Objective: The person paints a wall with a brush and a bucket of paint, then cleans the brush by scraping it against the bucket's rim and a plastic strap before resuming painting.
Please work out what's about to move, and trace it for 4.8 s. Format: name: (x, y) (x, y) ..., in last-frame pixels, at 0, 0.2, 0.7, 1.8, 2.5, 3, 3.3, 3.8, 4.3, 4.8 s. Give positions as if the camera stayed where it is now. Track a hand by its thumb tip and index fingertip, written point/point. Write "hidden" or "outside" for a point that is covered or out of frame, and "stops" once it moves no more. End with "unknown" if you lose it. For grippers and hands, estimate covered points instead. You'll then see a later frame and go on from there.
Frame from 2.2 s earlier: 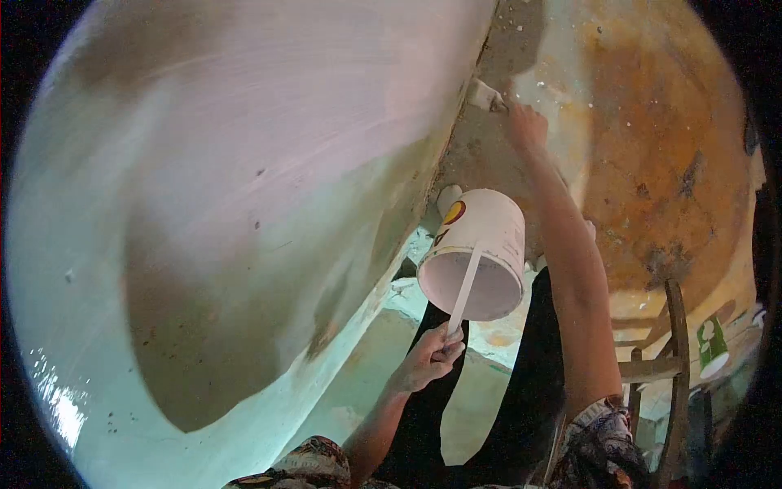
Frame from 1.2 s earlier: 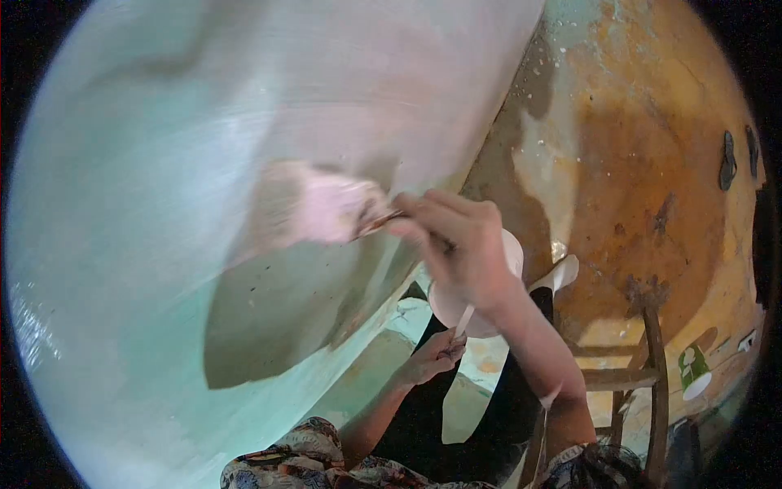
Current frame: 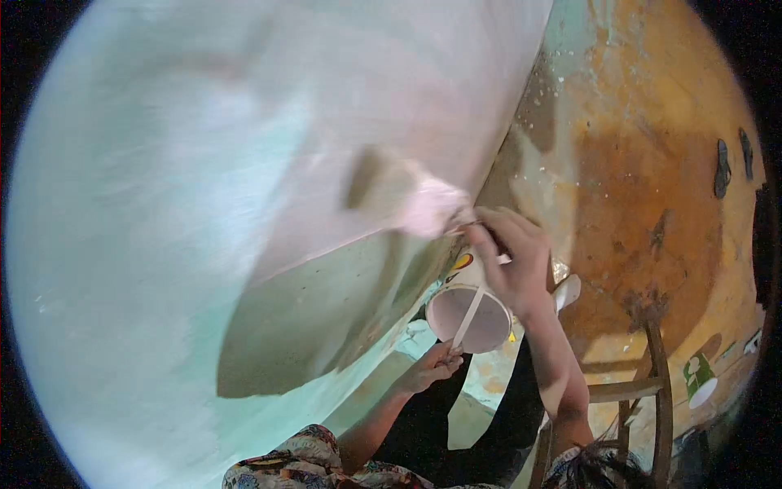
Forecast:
paintbrush with dark handle: (434, 208) (146, 291) (445, 162) (354, 242) (480, 182) (489, 205) (241, 300) (438, 206) (489, 203) (576, 275)
white paint bucket with plastic strap: (469, 306) (499, 286) (472, 292) (493, 277) (476, 290) (470, 288) (483, 293) (480, 301) (479, 287) (488, 306)
right hand: (469, 230)/(474, 215) (237, 310)/(252, 258) (468, 176)/(470, 166) (401, 249)/(406, 225) (492, 193)/(492, 190) (502, 224)/(503, 219) (306, 303)/(305, 269) (462, 219)/(462, 211) (500, 210)/(504, 209) (582, 288)/(581, 292)

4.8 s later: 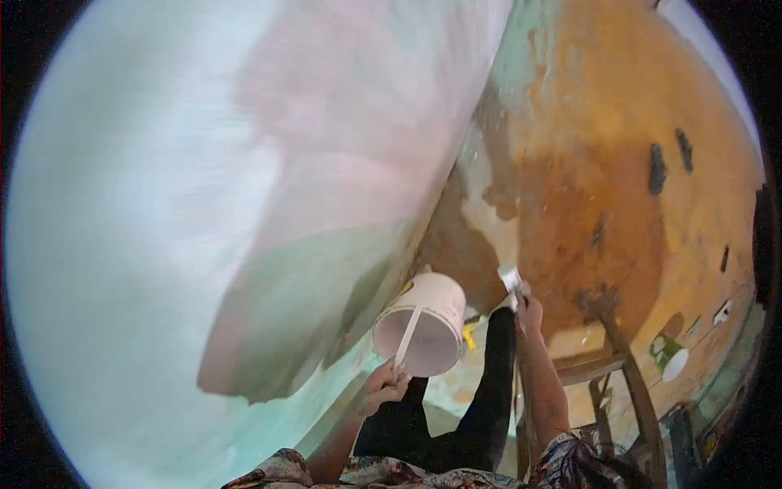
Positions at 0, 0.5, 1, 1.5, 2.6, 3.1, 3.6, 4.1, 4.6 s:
paintbrush with dark handle: (513, 284) (564, 287) (537, 393) outside hidden hidden outside outside outside
white paint bucket with plastic strap: (422, 324) (405, 430) outside outside outside outside outside outside outside
left hand: (402, 389)/(411, 365) (387, 467)/(393, 437) outside outside outside outside outside outside outside
right hand: (520, 295)/(520, 299) (571, 304)/(567, 304) (568, 413)/(566, 395) outside (408, 442)/(398, 435) (408, 452)/(400, 452) outside outside outside

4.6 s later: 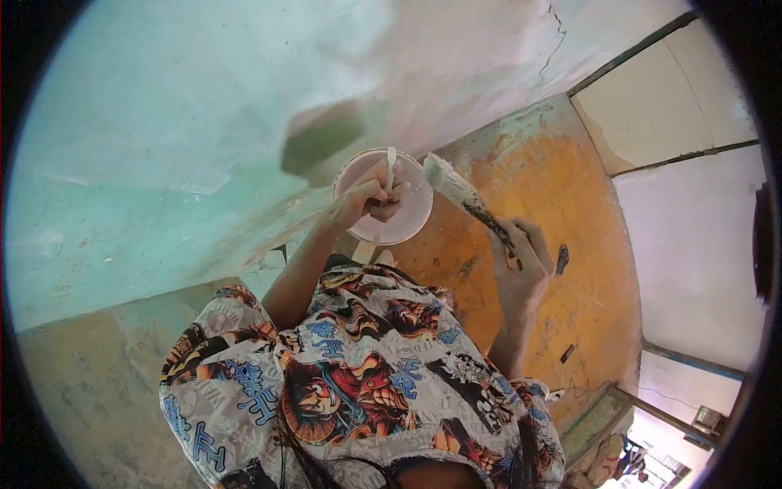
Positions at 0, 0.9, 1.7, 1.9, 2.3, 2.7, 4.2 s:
paintbrush with dark handle: (470, 202) (486, 204) (483, 204) (440, 214) (430, 225) (439, 228) (383, 95)
white paint bucket with plastic strap: (384, 196) (382, 197) (386, 197) (383, 196) (386, 196) (399, 195) (360, 201)
left hand: (381, 198)/(401, 176) (380, 195)/(402, 172) (383, 194)/(403, 177) (381, 195)/(399, 180) (378, 199)/(394, 180) (380, 198)/(390, 180) (371, 229)/(364, 229)
right hand: (498, 233)/(506, 219) (511, 243)/(521, 229) (508, 244)/(517, 230) (463, 243)/(468, 230) (447, 251)/(450, 240) (451, 248)/(456, 245) (402, 110)/(399, 110)

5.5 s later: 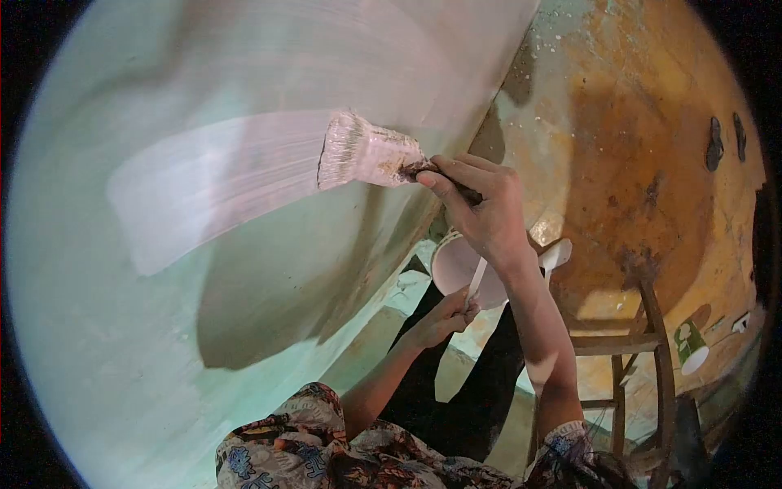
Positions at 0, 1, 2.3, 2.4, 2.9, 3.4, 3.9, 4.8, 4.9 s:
paintbrush with dark handle: (391, 160) (470, 152) (464, 166) (466, 166) (489, 157) (476, 165) (406, 206) (421, 180) (447, 171)
white paint bucket with plastic strap: (470, 267) (485, 237) (477, 246) (479, 246) (478, 236) (474, 240) (490, 244) (463, 263) (468, 253)
left hand: (474, 316)/(481, 297) (464, 309)/(474, 292) (456, 301)/(459, 292) (456, 303)/(459, 293) (458, 295)/(461, 288) (454, 300)/(453, 289) (453, 311)/(459, 295) (448, 321)/(454, 304) (447, 317)/(454, 299)
right hand: (427, 178)/(435, 161) (484, 162)/(489, 165) (475, 178)/(481, 181) (481, 179)/(486, 182) (494, 164)/(498, 167) (483, 180)/(490, 186) (434, 242)/(444, 231) (442, 193)/(446, 189) (462, 182)/(464, 180)

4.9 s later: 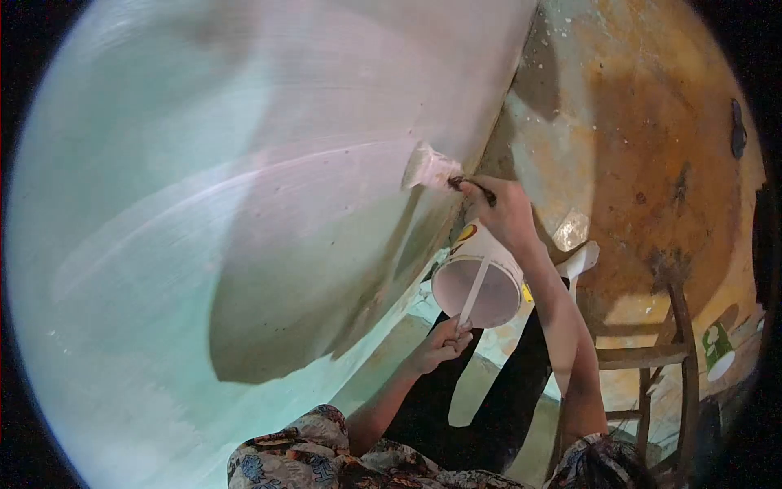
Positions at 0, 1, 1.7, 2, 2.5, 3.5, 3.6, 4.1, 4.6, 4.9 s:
paintbrush with dark handle: (445, 175) (173, 267) (497, 142) (430, 187) (444, 170) (488, 139) (486, 134) (518, 145) (380, 196) (210, 194)
white paint bucket with plastic strap: (479, 274) (506, 251) (482, 252) (478, 263) (493, 263) (493, 241) (493, 244) (493, 246) (497, 230) (511, 239)
left hand: (459, 353)/(465, 331) (462, 354)/(475, 324) (461, 330)/(475, 301) (457, 337)/(472, 306) (465, 336)/(480, 313) (466, 315)/(471, 303) (465, 313)/(468, 304) (474, 311)/(474, 305) (460, 326)/(471, 299) (472, 332)/(479, 308)
right hand: (464, 187)/(468, 183) (224, 289)/(255, 245) (514, 153)/(516, 151) (468, 206)/(464, 196) (466, 184)/(464, 177) (504, 147)/(504, 145) (500, 142)/(501, 138) (523, 150)/(528, 152) (446, 224)/(430, 181) (308, 209)/(244, 191)

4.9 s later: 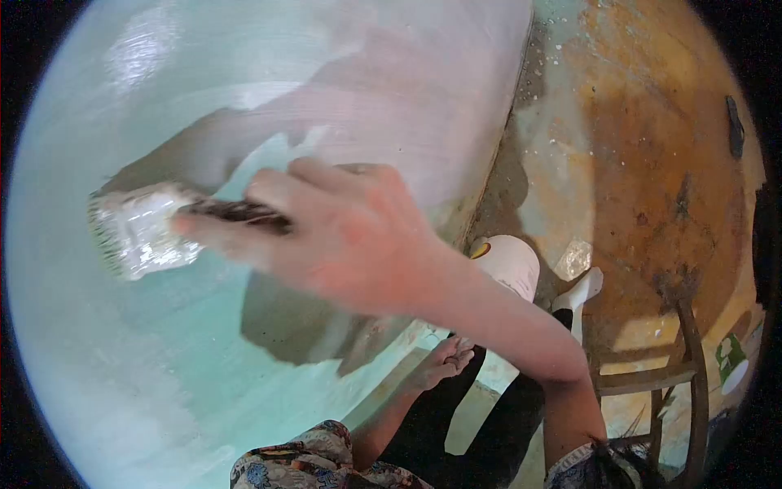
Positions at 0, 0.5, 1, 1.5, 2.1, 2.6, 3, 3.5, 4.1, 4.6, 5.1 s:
paintbrush with dark handle: (177, 222) (477, 168) (531, 193) (205, 323) (459, 184) (515, 188) (502, 224) (627, 308) (659, 371) outside outside
white paint bucket with plastic strap: (503, 271) (488, 281) (482, 277) (490, 287) (482, 291) (485, 278) (480, 280) (399, 369) outside outside outside
left hand: (464, 368)/(472, 344) (462, 355)/(471, 339) (466, 351)/(473, 337) (455, 366)/(467, 335) (458, 362)/(461, 348) (466, 336)/(461, 342) (456, 353)/(465, 336) (381, 432)/(402, 408) outside outside outside
right hand: (270, 241)/(205, 221) (501, 196)/(489, 173) (538, 205)/(541, 191) (280, 338)/(260, 291) (481, 197)/(481, 191) (521, 193)/(525, 194) (520, 238)/(520, 231) (628, 340)/(626, 335) (663, 396)/(657, 412) outside outside

